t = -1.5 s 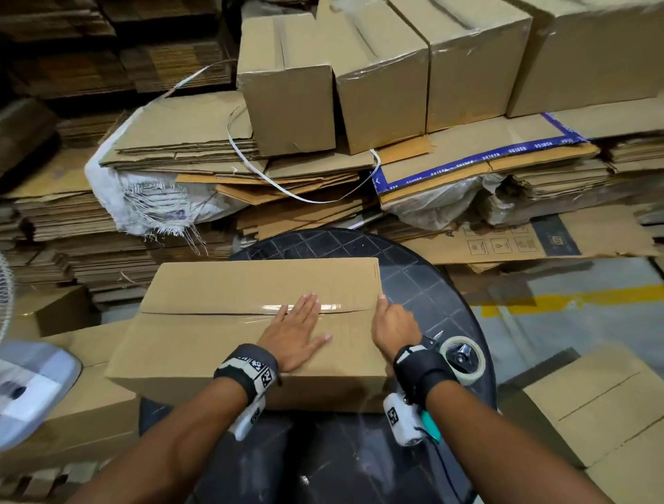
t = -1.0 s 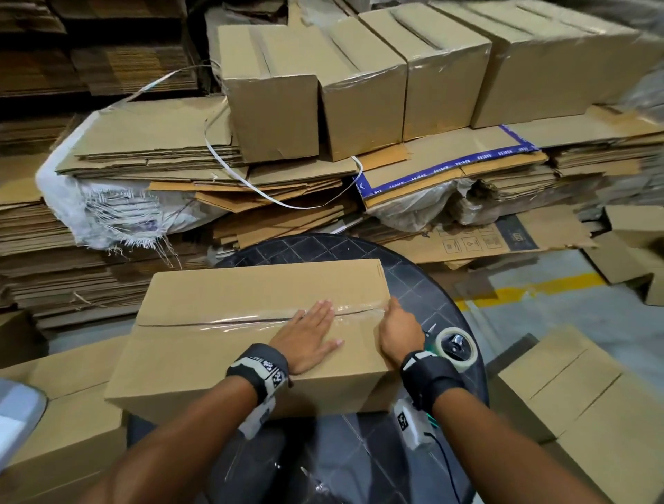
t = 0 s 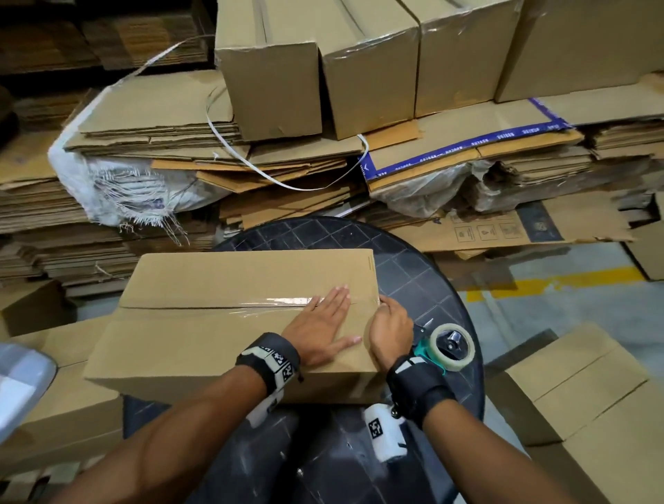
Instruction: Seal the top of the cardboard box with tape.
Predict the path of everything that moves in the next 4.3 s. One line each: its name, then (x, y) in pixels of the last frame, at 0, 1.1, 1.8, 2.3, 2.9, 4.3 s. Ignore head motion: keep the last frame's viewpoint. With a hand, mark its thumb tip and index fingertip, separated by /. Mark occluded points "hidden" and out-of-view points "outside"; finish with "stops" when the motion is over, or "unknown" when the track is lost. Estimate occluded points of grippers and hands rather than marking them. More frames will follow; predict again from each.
left hand: (358, 337)/(351, 294) (264, 324)/(261, 294) (189, 342)/(199, 303) (146, 346)/(157, 312) stops
right hand: (385, 306)/(376, 297) (377, 309)/(374, 310) (295, 303)/(335, 290) (196, 332)/(236, 304) (183, 330)/(222, 303) (361, 282)/(372, 301)

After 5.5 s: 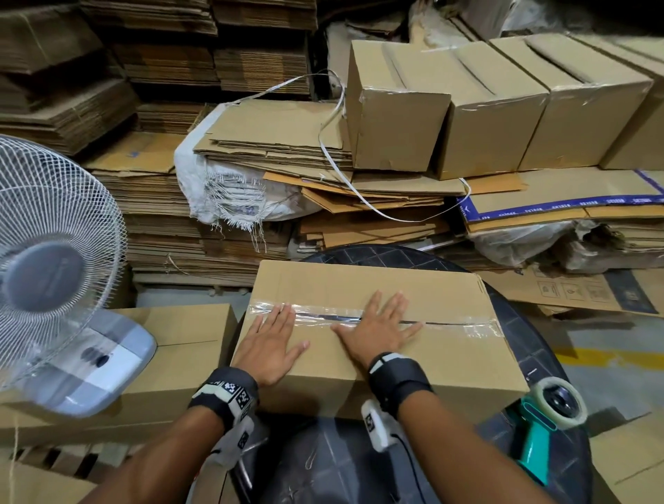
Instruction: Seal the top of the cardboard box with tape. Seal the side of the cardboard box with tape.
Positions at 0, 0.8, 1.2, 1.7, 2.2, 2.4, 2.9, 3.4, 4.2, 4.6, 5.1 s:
long brown cardboard box: (376, 335) (371, 334) (372, 335) (382, 334) (379, 336) (378, 336) (376, 335) (382, 318) (392, 314) (395, 309) (394, 309)
left hand: (307, 341)/(294, 306) (345, 357)/(337, 320) (336, 344)/(324, 310) (288, 337)/(269, 304) (287, 333)/(266, 304) (266, 321)/(246, 300) (258, 329)/(267, 328) (289, 350)/(273, 344) (336, 352)/(326, 339) (380, 392)/(374, 336) (385, 387)/(373, 328)
right hand: (334, 318)/(381, 290) (390, 317)/(394, 311) (401, 328)/(397, 325) (366, 323)/(374, 320) (320, 333)/(336, 310) (346, 326)/(361, 309) (330, 391)/(341, 323) (402, 360)/(387, 309) (426, 328)/(426, 322) (385, 388)/(401, 353) (393, 397)/(431, 339)

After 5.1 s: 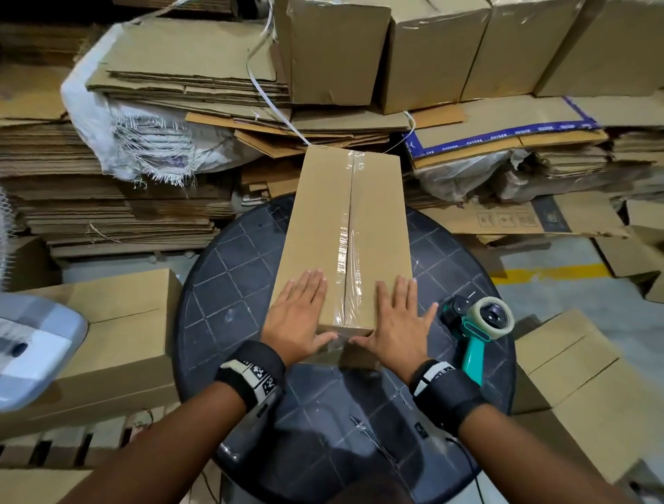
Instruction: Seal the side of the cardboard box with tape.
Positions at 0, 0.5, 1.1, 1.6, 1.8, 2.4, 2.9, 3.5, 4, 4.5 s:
teal tape dispenser with clear tape roll: (478, 327) (478, 327) (485, 328) (494, 332) (490, 331) (479, 285) (411, 281) (388, 272) (359, 289) (333, 299)
left hand: (340, 329)/(323, 274) (378, 302)/(366, 255) (439, 312)/(398, 269) (422, 310)/(393, 273) (421, 312)/(393, 275) (394, 262)/(395, 260) (339, 279)/(356, 279) (327, 295)/(333, 284) (304, 314)/(300, 286) (302, 323)/(315, 322)
right hand: (348, 337)/(381, 277) (423, 344)/(433, 292) (468, 350)/(478, 361) (460, 348)/(464, 352) (461, 341)/(457, 342) (458, 323)/(467, 322) (412, 327)/(419, 323) (390, 322)/(397, 318) (381, 335)/(381, 329) (369, 337)/(372, 332)

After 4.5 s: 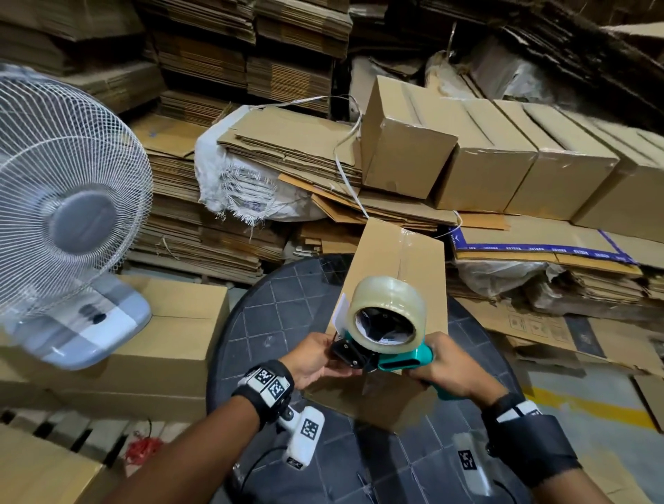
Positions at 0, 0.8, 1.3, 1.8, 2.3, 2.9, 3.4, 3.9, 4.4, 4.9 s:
teal tape dispenser with clear tape roll: (386, 333) (387, 332) (366, 334) (367, 333) (367, 329) (372, 332) (366, 331) (365, 328) (375, 330) (381, 334)
left hand: (349, 352)/(359, 355) (308, 334)/(310, 334) (301, 338)/(303, 338) (314, 358)/(310, 345) (301, 347)/(310, 333) (323, 350)/(314, 340) (309, 339)/(310, 346) (312, 349)/(323, 339) (327, 333)/(341, 347) (327, 348)/(344, 353)
right hand: (409, 373)/(411, 372) (404, 367)/(406, 367) (396, 366)/(400, 363) (387, 363)/(393, 360) (387, 357)/(389, 357) (385, 358)/(392, 356) (383, 359)/(392, 357) (388, 359)/(396, 360) (395, 360)/(402, 359) (399, 363)/(403, 359)

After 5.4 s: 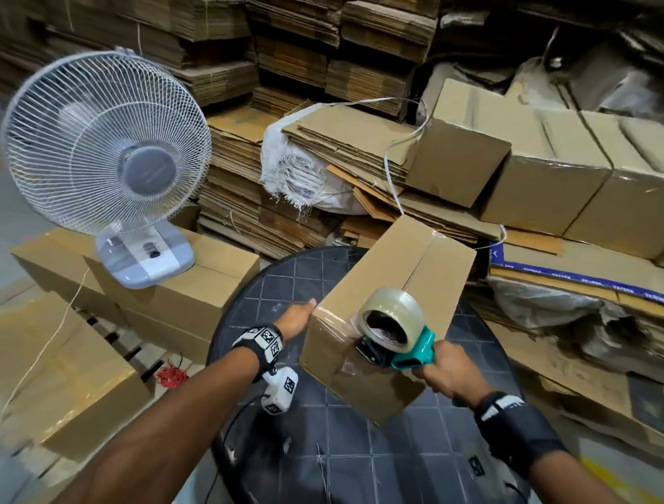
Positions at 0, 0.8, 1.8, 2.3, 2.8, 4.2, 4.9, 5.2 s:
teal tape dispenser with clear tape roll: (394, 333) (409, 342) (461, 386) (483, 414) (479, 419) (448, 464) stops
left hand: (316, 298)/(320, 321) (327, 340)/(339, 317) (380, 367)/(392, 337) (383, 368)/(392, 337) (382, 370)/(388, 338) (387, 336)/(400, 317) (371, 356)/(392, 321) (363, 352)/(386, 316)
right hand: (413, 371)/(421, 371) (430, 378)/(444, 382) (479, 421)/(483, 419) (507, 453)/(518, 458) (481, 473)/(480, 473) (445, 355)/(423, 350) (386, 365)/(414, 339) (400, 347)/(412, 340)

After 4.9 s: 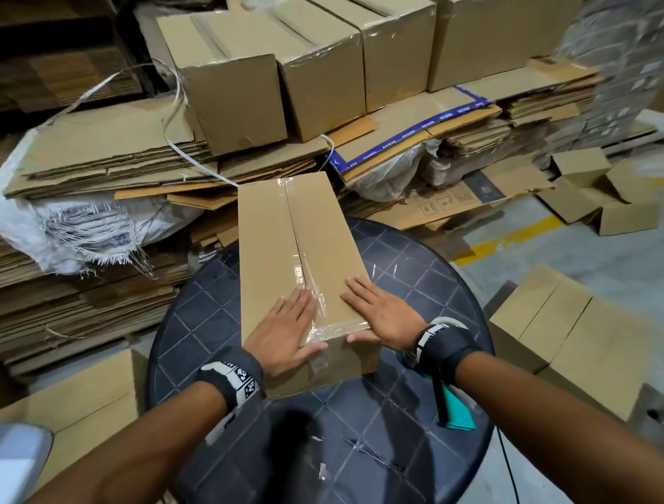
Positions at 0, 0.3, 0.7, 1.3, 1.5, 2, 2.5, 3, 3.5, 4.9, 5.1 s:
left hand: (328, 343)/(316, 293) (318, 346)/(307, 295) (317, 348)/(303, 295) (319, 351)/(301, 293) (318, 350)/(300, 292) (319, 348)/(298, 292) (319, 347)/(298, 291) (260, 311)/(256, 297) (228, 349)/(219, 337) (236, 339)/(203, 361) (275, 343)/(239, 366)
right hand: (344, 336)/(344, 290) (343, 311)/(344, 292) (381, 298)/(375, 290) (361, 296)/(384, 283) (390, 297)/(411, 283) (372, 314)/(377, 305) (382, 310)/(374, 313) (330, 317)/(330, 293) (330, 316)/(327, 298) stops

